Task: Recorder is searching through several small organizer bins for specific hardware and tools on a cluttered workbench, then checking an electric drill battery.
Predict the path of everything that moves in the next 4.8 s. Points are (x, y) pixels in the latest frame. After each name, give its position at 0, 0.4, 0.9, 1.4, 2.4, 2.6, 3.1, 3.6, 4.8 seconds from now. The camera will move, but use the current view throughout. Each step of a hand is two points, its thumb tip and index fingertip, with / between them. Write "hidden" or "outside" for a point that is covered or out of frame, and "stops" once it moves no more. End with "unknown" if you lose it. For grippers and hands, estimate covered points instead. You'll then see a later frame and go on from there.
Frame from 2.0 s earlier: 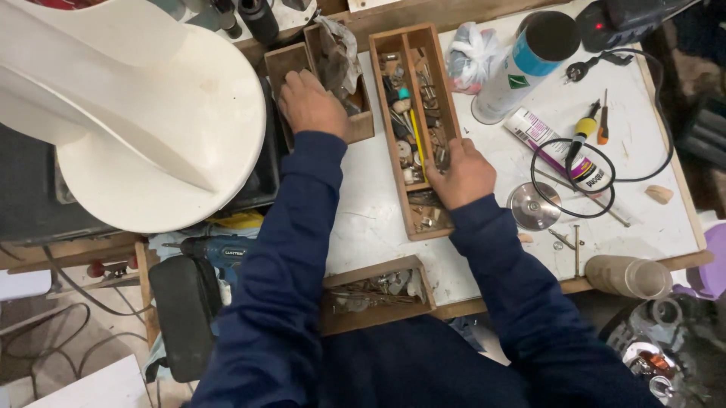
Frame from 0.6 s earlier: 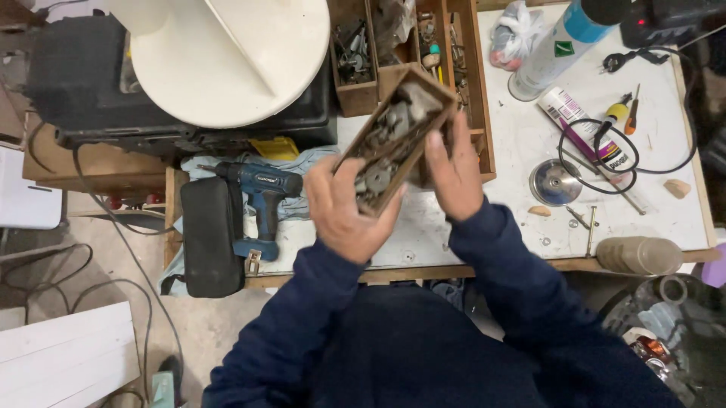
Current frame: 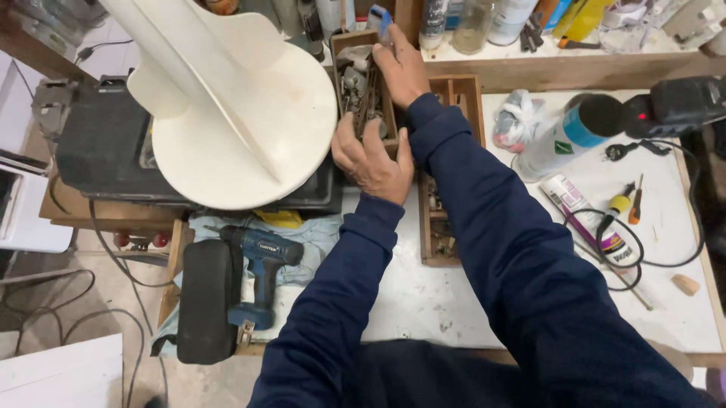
small wooden box of metal hardware: (363, 91) (361, 97) (357, 89) (358, 83) (367, 68) stops
white and blue can with green diamond label: (567, 138) (567, 138) (567, 138) (567, 138) (567, 138) (567, 138) (567, 138) (588, 133) (560, 48)
left hand: (399, 129)/(372, 120) (398, 201)/(365, 181) (381, 164)/(355, 163) (369, 154)/(359, 159) (387, 154)/(375, 163) (403, 164)/(395, 166) (474, 275)/(449, 206) (473, 277)/(450, 224) (531, 180)/(525, 142)
right hand: (378, 48)/(390, 26) (376, 42)/(390, 24) (383, 36)/(398, 23) (384, 72)/(398, 55) (392, 112)/(407, 87) (402, 154)/(409, 134) (491, 195)/(499, 187) (595, 121)/(702, 101) (548, 98)/(620, 48)

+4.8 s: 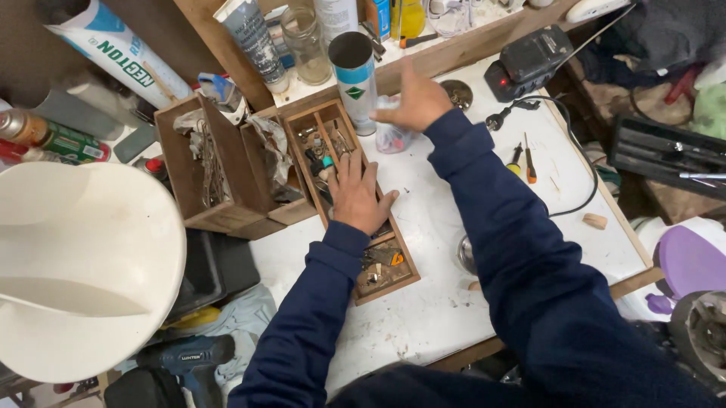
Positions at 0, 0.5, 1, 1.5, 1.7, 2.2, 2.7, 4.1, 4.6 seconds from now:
small knotted plastic bag of parts: (392, 131) (399, 111) stops
small round jar of metal bits: (455, 99) (455, 99) (444, 97) (422, 68) (427, 69) (446, 87) (428, 68) (416, 96) (416, 96)
purple and white sealant tube: (491, 196) (491, 196) (491, 196) (491, 196) (491, 196) (491, 196) (491, 196) (397, 137) (349, 143)
left hand: (395, 195)/(373, 165) (403, 205)/(380, 173) (404, 217)/(372, 178) (404, 212)/(377, 173) (402, 212)/(375, 174) (403, 212)/(375, 172) (405, 212)/(378, 171) (324, 189)/(329, 177) (347, 107)/(333, 96)
right hand: (372, 119)/(408, 53) (413, 127)/(398, 99) (427, 114)/(459, 67) (406, 84)/(441, 35) (416, 79)/(443, 33) (437, 105)/(465, 57) (413, 87)/(447, 43) (457, 81)/(451, 78) (352, 159)/(365, 112)

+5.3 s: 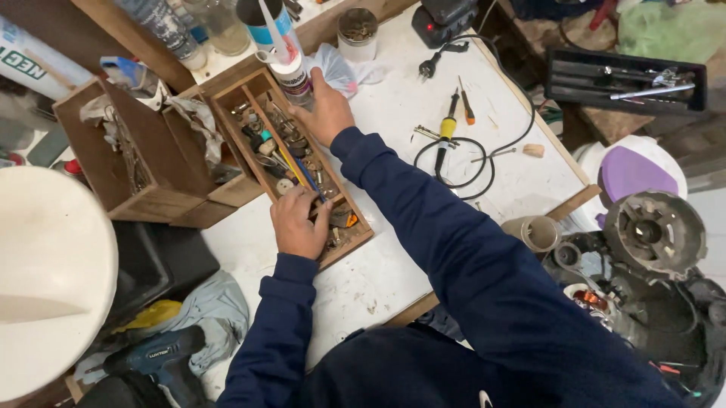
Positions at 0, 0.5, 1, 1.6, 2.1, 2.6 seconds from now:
purple and white sealant tube: (290, 70) (264, 107) stops
yellow soldering iron with black cord: (447, 128) (441, 134) (436, 127) (404, 134) outside (352, 138)
left hand: (330, 206)/(317, 197) (322, 208)/(314, 204) (367, 204)/(352, 173) (423, 21)/(413, 40) outside (427, 74)/(396, 68)
right hand: (291, 108)/(312, 72) (413, 158)/(446, 136) (437, 147)/(443, 123) (460, 120)/(471, 55) (464, 85)/(468, 80) outside

